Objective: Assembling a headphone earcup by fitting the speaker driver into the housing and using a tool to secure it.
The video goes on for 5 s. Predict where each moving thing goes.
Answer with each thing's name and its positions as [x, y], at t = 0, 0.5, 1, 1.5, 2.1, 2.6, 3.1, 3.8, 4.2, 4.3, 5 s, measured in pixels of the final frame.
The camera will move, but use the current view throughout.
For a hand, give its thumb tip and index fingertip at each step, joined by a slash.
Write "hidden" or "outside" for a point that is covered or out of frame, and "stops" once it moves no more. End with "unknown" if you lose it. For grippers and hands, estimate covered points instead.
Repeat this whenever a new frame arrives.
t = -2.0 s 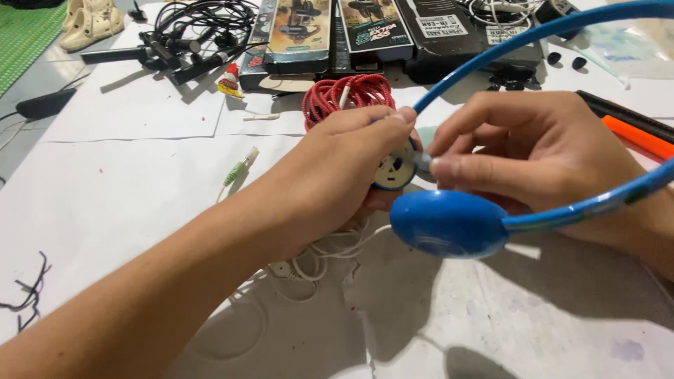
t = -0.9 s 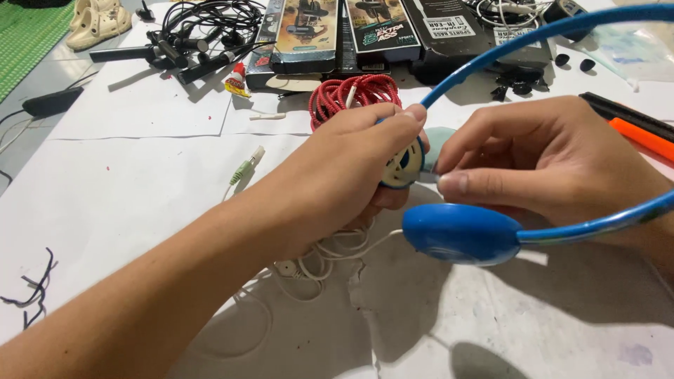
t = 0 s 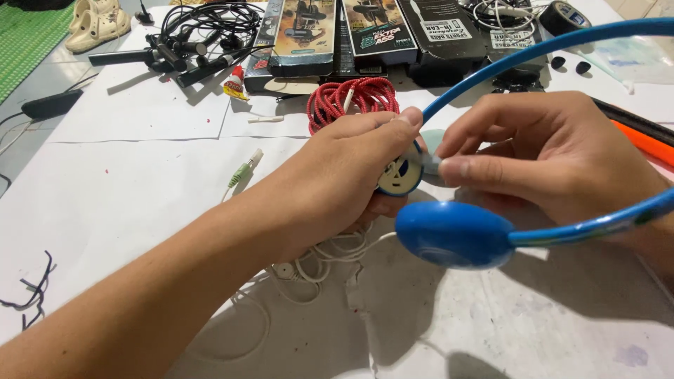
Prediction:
blue headphones: [454, 235] [463, 246] [463, 242] [461, 247] [459, 253] [459, 254] [460, 255] [464, 258] [462, 268] [465, 274] [452, 270]
small gray-blue cleaning brush tool: [434, 166] [433, 164] [433, 166] [434, 165] [436, 177] [434, 170] [433, 166] [432, 167] [435, 174] [433, 173] [435, 183]
left hand: [420, 111]/[404, 161] [448, 111]/[425, 170] [418, 135]/[399, 161] [423, 125]/[401, 170] [425, 109]/[410, 168] [428, 111]/[398, 168] [428, 111]/[404, 177] [428, 110]/[403, 171] [431, 101]/[410, 176] [429, 103]/[404, 175] [429, 111]/[415, 176]
right hand: [442, 175]/[442, 164] [450, 166]/[442, 161] [442, 175]/[436, 166] [444, 176]/[442, 169] [449, 185]/[446, 180] [447, 178]/[443, 171] [444, 174]/[439, 167] [447, 175]/[442, 170] [449, 183]/[442, 174] [445, 180]/[437, 176] [448, 189]/[443, 184]

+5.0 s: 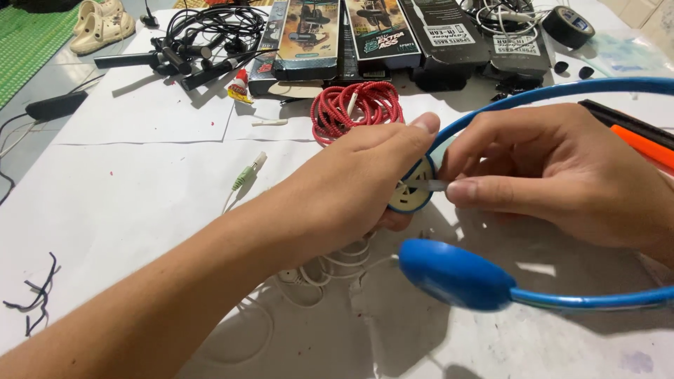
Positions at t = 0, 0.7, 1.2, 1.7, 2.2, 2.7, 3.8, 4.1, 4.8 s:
small gray-blue cleaning brush tool: [439, 186] [443, 181] [441, 191] [438, 172] [438, 177] [438, 177] [440, 203] [439, 192] [435, 183]
left hand: [435, 115]/[420, 179] [431, 122]/[415, 170] [434, 126]/[415, 175] [428, 130]/[429, 176] [425, 130]/[412, 169] [427, 128]/[413, 169] [425, 142]/[400, 171] [421, 144]/[392, 164] [421, 145]/[389, 162]
right hand: [453, 193]/[447, 187] [457, 187]/[449, 183] [456, 193]/[449, 185] [454, 182]/[445, 173] [453, 183]/[449, 181] [452, 186]/[449, 182] [453, 210]/[454, 204] [453, 196]/[458, 196] [452, 190]/[450, 187]

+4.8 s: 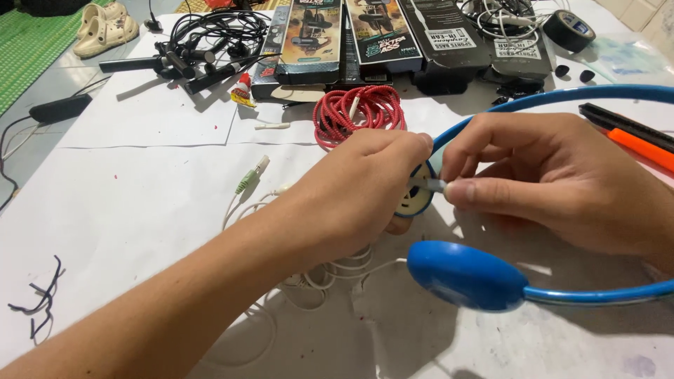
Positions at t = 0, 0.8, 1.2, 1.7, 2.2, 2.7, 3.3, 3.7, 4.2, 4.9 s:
blue headphones: [467, 276] [467, 280] [467, 288] stops
small gray-blue cleaning brush tool: [437, 185] [440, 193] [443, 203] [440, 188] [443, 207] [443, 194] [445, 203] [444, 214] [445, 186] [440, 183]
left hand: [423, 147]/[392, 164] [421, 153]/[388, 166] [423, 151]/[400, 174] [424, 150]/[406, 178] [424, 155]/[396, 171] [427, 150]/[405, 178] [423, 154]/[392, 170] [429, 146]/[404, 176] [427, 152]/[397, 174] [426, 144]/[407, 182]
right hand: [454, 192]/[451, 189] [455, 200]/[453, 196] [455, 210]/[454, 210] [456, 193]/[453, 190] [455, 215]/[455, 214] [456, 202]/[453, 197] [456, 212]/[454, 211] [456, 220]/[455, 216] [462, 190]/[457, 192] [459, 186]/[446, 187]

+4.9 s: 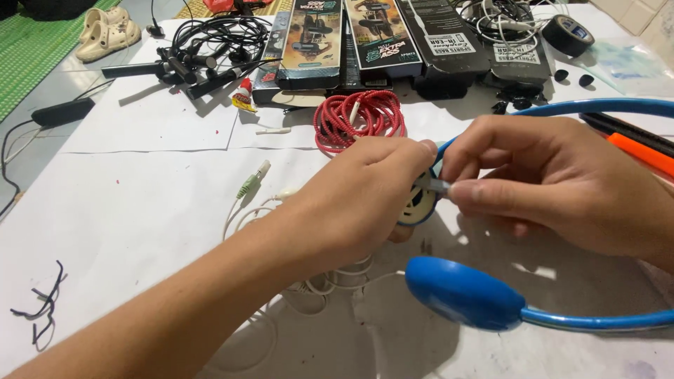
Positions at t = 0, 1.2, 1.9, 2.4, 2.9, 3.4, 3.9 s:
small gray-blue cleaning brush tool: [440, 186] [444, 219] [447, 194] [441, 195] [446, 218] [447, 213] [444, 193]
left hand: [426, 148]/[408, 185] [429, 140]/[404, 181] [432, 140]/[397, 174] [432, 142]/[399, 178] [431, 143]/[404, 183] [431, 145]/[412, 188] [436, 136]/[408, 179]
right hand: [459, 189]/[446, 191] [456, 226]/[455, 224] [462, 202]/[456, 198] [459, 200]/[451, 197] [455, 222]/[461, 224] [458, 225]/[455, 219] [458, 198]/[451, 199]

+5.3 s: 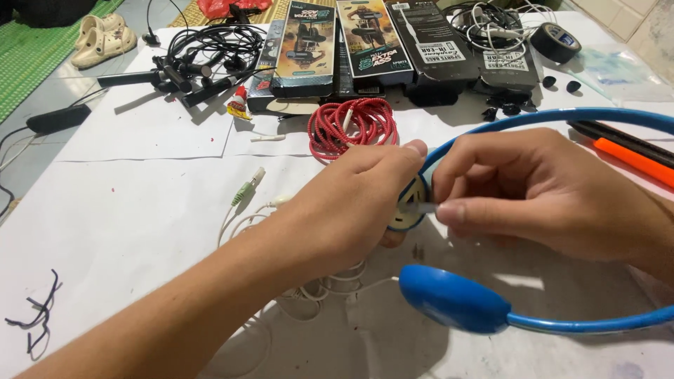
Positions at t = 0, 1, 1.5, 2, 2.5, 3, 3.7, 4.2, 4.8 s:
blue headphones: [454, 298] [457, 302] [458, 298] [455, 294] [451, 302] [458, 312] [468, 308] [446, 286] [447, 292]
small gray-blue cleaning brush tool: [430, 208] [439, 235] [441, 233] [433, 210] [428, 207] [430, 205] [424, 201] [431, 191] [433, 212]
left hand: [423, 139]/[395, 187] [423, 143]/[390, 186] [422, 142]/[400, 188] [423, 143]/[389, 179] [422, 144]/[403, 190] [430, 141]/[418, 204] [406, 164]/[400, 199] [400, 156]/[388, 185] [397, 171]/[400, 201]
right hand: [442, 215]/[441, 211] [445, 246]/[448, 241] [446, 245]/[449, 236] [442, 220]/[444, 214] [442, 216]/[443, 208] [445, 210]/[441, 207] [439, 208]/[438, 204] [445, 199]/[436, 195] [444, 222]/[441, 215]

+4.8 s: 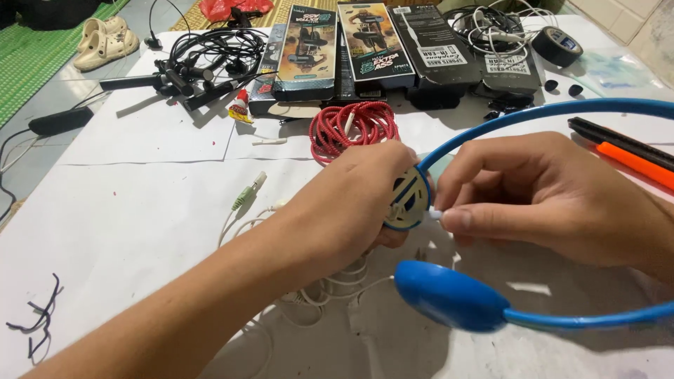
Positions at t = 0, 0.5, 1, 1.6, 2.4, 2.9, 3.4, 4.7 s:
blue headphones: [451, 296] [454, 292] [454, 299] [470, 305] [480, 294] [475, 284] [484, 289] [490, 297]
small gray-blue cleaning brush tool: [436, 215] [435, 205] [433, 196] [455, 214] [434, 157] [431, 167] [431, 162] [429, 173]
left hand: [400, 174]/[403, 203] [402, 172]/[398, 197] [406, 161]/[393, 190] [403, 151]/[413, 200] [408, 112]/[436, 216] [413, 88]/[391, 207] [420, 89]/[418, 214] [414, 202]/[406, 212]
right hand: [448, 225]/[444, 218] [448, 214]/[442, 208] [446, 206]/[436, 201] [447, 236]/[442, 220] [456, 173]/[449, 153] [444, 180]/[433, 164] [445, 174]/[427, 155] [449, 185]/[415, 165]

